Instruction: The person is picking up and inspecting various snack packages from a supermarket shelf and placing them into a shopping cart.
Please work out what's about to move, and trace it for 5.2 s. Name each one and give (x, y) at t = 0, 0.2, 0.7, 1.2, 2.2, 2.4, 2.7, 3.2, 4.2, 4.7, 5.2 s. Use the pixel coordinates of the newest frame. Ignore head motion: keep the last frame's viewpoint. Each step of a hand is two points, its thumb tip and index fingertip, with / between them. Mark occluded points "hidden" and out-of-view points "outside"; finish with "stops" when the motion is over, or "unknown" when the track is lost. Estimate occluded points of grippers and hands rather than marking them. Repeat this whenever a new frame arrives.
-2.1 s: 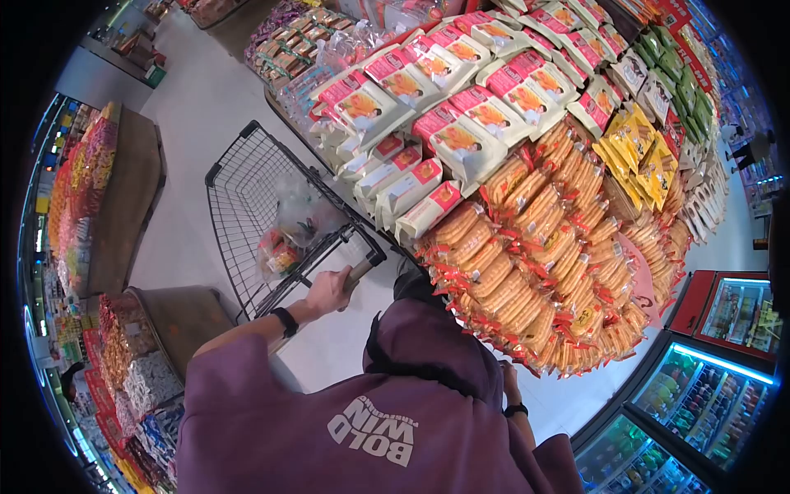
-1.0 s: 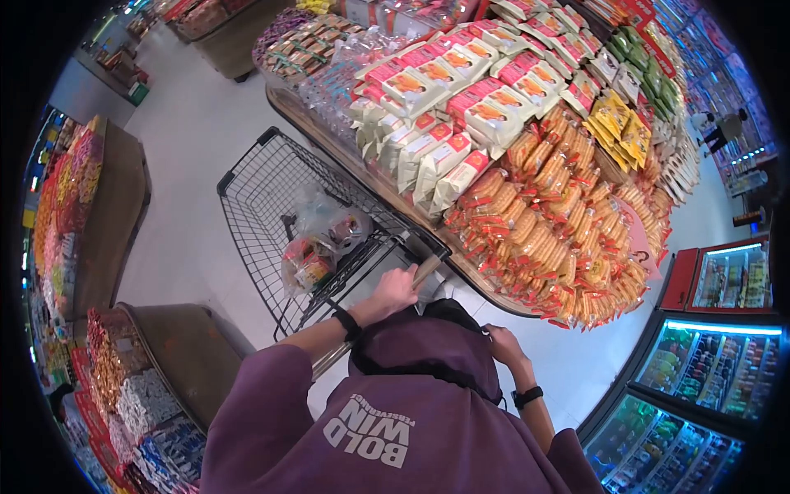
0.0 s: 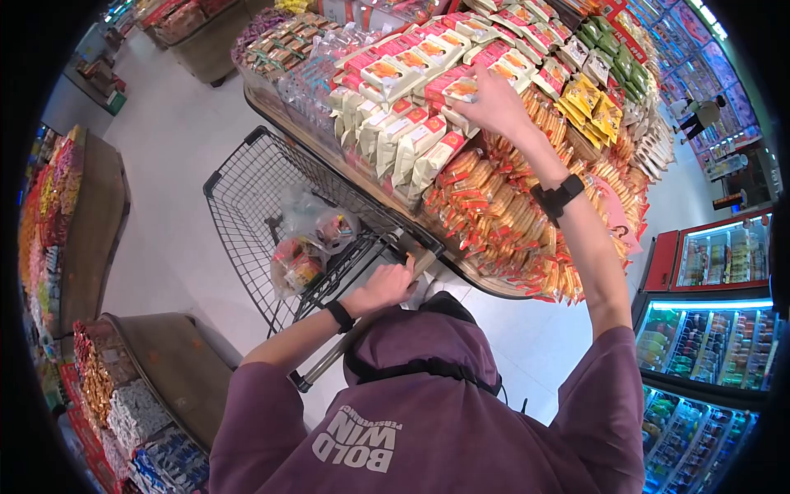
pink and cream Franzzi butter cookie pack: (458, 90) (484, 94) (561, 200) (571, 235) (515, 244) (506, 240) (518, 246) (530, 239) (527, 242) (526, 245) (520, 245)
left hand: (415, 286)/(407, 262) (420, 290)/(405, 271) (551, 221)/(547, 205) (550, 245)/(556, 207) (504, 245)/(492, 219) (491, 241)/(482, 220) (477, 236)/(496, 211) (508, 247)/(484, 186) (515, 266)/(496, 226) (510, 270)/(497, 222) (501, 269)/(494, 229)
right hand: (454, 99)/(473, 73) (487, 113)/(504, 77) (574, 232)/(592, 181) (586, 247)/(594, 215) (532, 268)/(564, 204) (521, 273)/(550, 221) (524, 279)/(547, 228) (539, 260)/(546, 220) (533, 263)/(537, 220) (530, 265)/(552, 214) (526, 269)/(537, 226)

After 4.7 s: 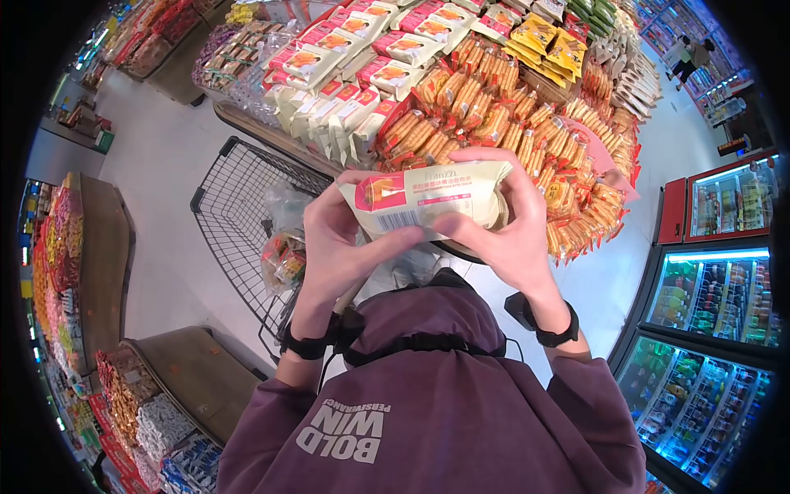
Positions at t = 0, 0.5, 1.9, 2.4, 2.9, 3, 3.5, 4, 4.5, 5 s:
pink and cream Franzzi butter cookie pack: (426, 200) (422, 202) (412, 202) (424, 236) (426, 233) (427, 233) (427, 229) (417, 212) (400, 199) (409, 197)
left hand: (416, 233)/(394, 181) (409, 233)/(391, 189) (397, 218)/(387, 181) (407, 256)/(391, 219) (413, 257)/(400, 231) (414, 257)/(401, 232) (413, 247)/(399, 214) (407, 243)/(388, 194) (373, 193)/(373, 173) (345, 176)/(391, 181)
right hand: (435, 223)/(456, 158) (437, 229)/(442, 175) (435, 243)/(468, 146) (445, 251)/(449, 213) (452, 240)/(456, 221) (453, 241)/(457, 221) (450, 240)/(453, 209) (442, 243)/(448, 181) (431, 239)/(438, 177) (440, 229)/(446, 168)

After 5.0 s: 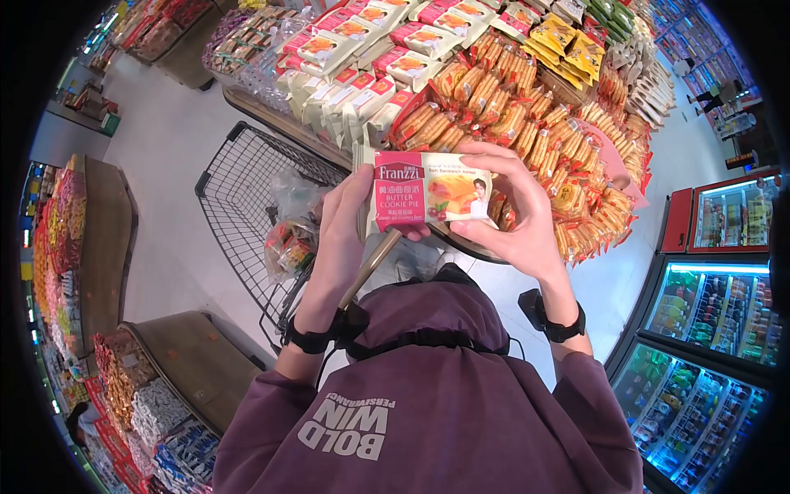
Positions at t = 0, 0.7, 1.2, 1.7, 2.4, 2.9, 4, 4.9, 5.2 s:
pink and cream Franzzi butter cookie pack: (427, 190) (436, 196) (427, 190) (434, 190) (469, 205) (511, 189) (312, 211) (321, 204) (322, 202)
left hand: (362, 166)/(408, 173) (365, 166)/(409, 169) (375, 175)/(389, 152) (416, 213)/(403, 165) (448, 218)/(440, 180) (503, 209)/(489, 175) (306, 202)/(314, 203) (326, 195)/(331, 195) (316, 202)/(310, 196)
right hand: (456, 225)/(466, 163) (477, 199)/(472, 173) (453, 227)/(466, 163) (458, 213)/(472, 151) (501, 212)/(499, 191) (534, 208)/(551, 163) (376, 205)/(377, 192) (326, 238)/(329, 225) (329, 236)/(330, 225)

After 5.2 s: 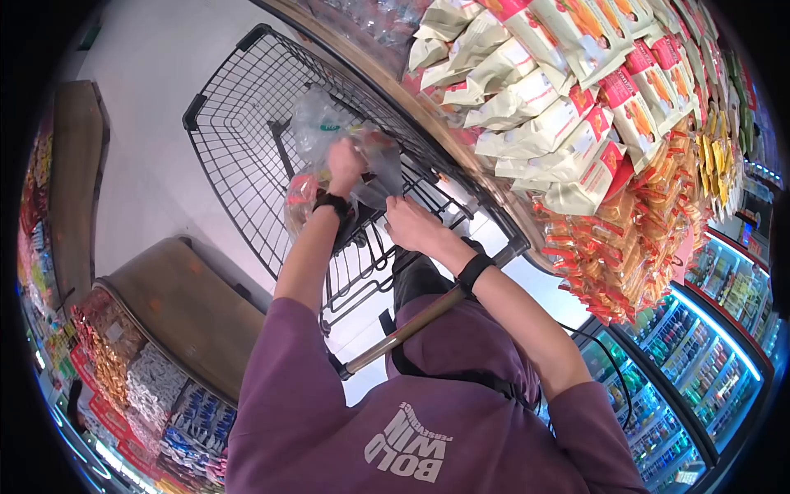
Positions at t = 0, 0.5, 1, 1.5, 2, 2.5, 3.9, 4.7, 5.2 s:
black wire shopping cart: (318, 170) (318, 170) (318, 170) (318, 170) (344, 185) (361, 195) (384, 209) (482, 362) (482, 362)
white Franzzi chocolate cookie pack: hidden hidden hidden (735, 114) (735, 114) (735, 114) (753, 131) (638, 348) (615, 349)
left hand: (360, 150)/(351, 140) (324, 146)/(325, 145) (343, 163)/(339, 155) (450, 266)/(456, 262) (491, 269)/(478, 266) (501, 278)/(486, 275) (504, 278)/(484, 275) (631, 363)/(634, 337) (589, 369)/(581, 343)
right hand: (394, 224)/(395, 206) (395, 223)/(399, 205) (413, 259)/(411, 249) (450, 321)/(448, 306) (609, 393)/(606, 380) (753, 202)/(760, 191) unknown

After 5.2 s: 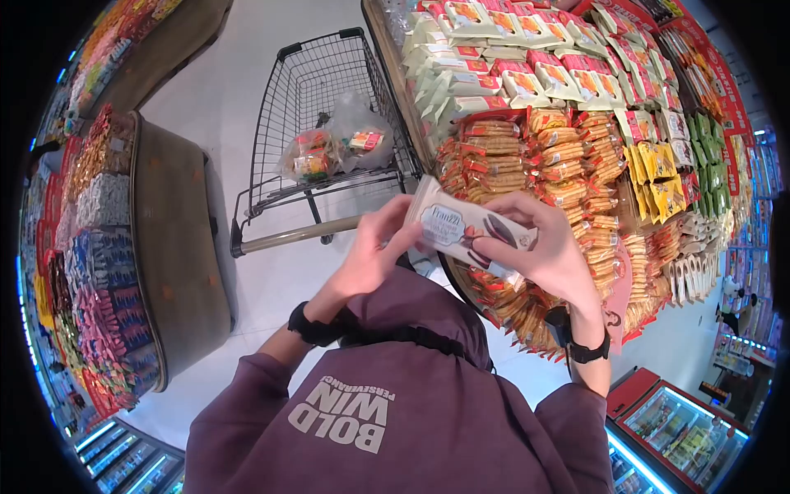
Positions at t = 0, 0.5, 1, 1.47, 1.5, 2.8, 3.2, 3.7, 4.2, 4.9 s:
black wire shopping cart: (327, 136) (335, 138) (325, 160) (319, 230) (319, 233) (313, 381) (350, 388) (374, 369) (374, 349) (383, 421)
white Franzzi chocolate cookie pack: (469, 230) (475, 218) (443, 307) (430, 395) (427, 398) (383, 403) (405, 403) (419, 395) (418, 391) (424, 430)
left hand: (429, 230)/(427, 203) (366, 229)/(355, 220) (345, 241)/(337, 233) (347, 308)/(337, 302) (347, 314)/(337, 308) (341, 437)/(323, 425) (364, 435)/(345, 425) (374, 431)/(355, 421) (373, 429)/(358, 421) (380, 462)/(368, 456)
right hand: (481, 247)/(485, 217) (490, 237)/(501, 213) (450, 334)/(467, 301) (431, 418)/(447, 395) (429, 420)/(444, 397) (389, 409)/(400, 400) (412, 408)/(421, 400) (425, 402)/(437, 393) (427, 394)/(441, 390) (432, 436)/(445, 430)

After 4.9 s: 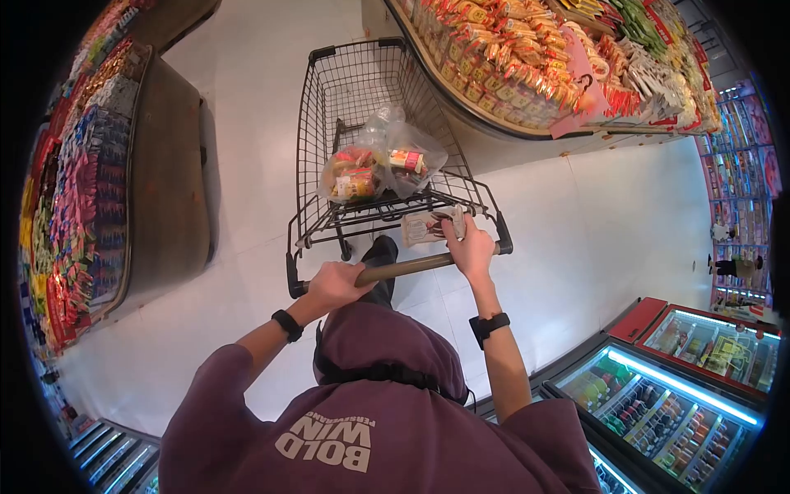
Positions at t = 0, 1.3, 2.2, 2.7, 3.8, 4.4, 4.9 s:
black wire shopping cart: (380, 158) (430, 311) (532, 246) (558, 199) (592, 190) stops
white Franzzi chocolate cookie pack: (432, 226) (407, 415) (494, 317) (539, 250) (588, 62) outside outside
left hand: (375, 283)/(357, 279) (343, 419)/(340, 404) (475, 281)/(447, 269) (510, 192)/(509, 185) (572, 62)/(576, 67) outside outside
right hand: (444, 223)/(459, 222) (413, 426)/(423, 427) (498, 328)/(502, 337) (542, 255)/(545, 266) (605, 64)/(613, 73) outside (567, 3)/outside

